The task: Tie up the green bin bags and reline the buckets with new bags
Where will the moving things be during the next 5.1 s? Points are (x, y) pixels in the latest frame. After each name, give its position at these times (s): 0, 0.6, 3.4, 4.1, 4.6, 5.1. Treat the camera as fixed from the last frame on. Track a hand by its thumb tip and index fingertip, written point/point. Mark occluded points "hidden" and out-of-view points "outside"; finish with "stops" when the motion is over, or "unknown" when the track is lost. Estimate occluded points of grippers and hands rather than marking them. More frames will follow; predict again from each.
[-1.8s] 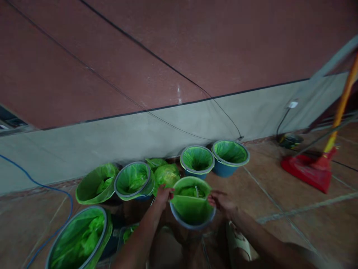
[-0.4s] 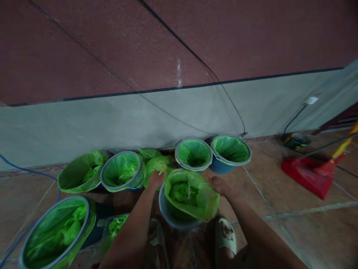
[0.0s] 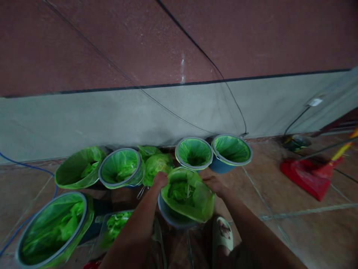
green drawstring bin bag: (186, 197) (184, 195) (181, 193) stops
left hand: (172, 175)/(169, 172) (150, 178)/(151, 174) (167, 173)/(168, 176) (159, 168)/(161, 171) unknown

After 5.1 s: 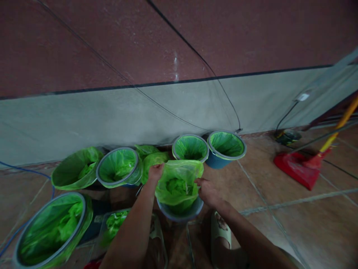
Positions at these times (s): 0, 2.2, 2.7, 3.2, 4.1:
green drawstring bin bag: (179, 186) (185, 195) (181, 195) (186, 196) (185, 194)
left hand: (163, 165)/(164, 170) (205, 195)/(205, 202) (188, 176)/(189, 182) (191, 174)/(196, 177) (186, 170)/(187, 172)
right hand: (203, 190)/(194, 183) (208, 154)/(204, 156) (193, 185)/(194, 192) unknown

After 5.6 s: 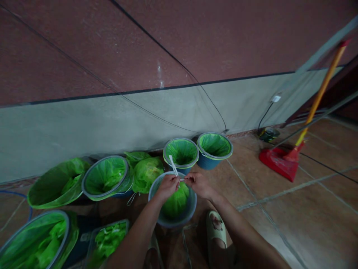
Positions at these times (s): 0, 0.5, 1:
left hand: (181, 178)/(180, 186) (181, 180)/(182, 180) (181, 177)/(183, 174)

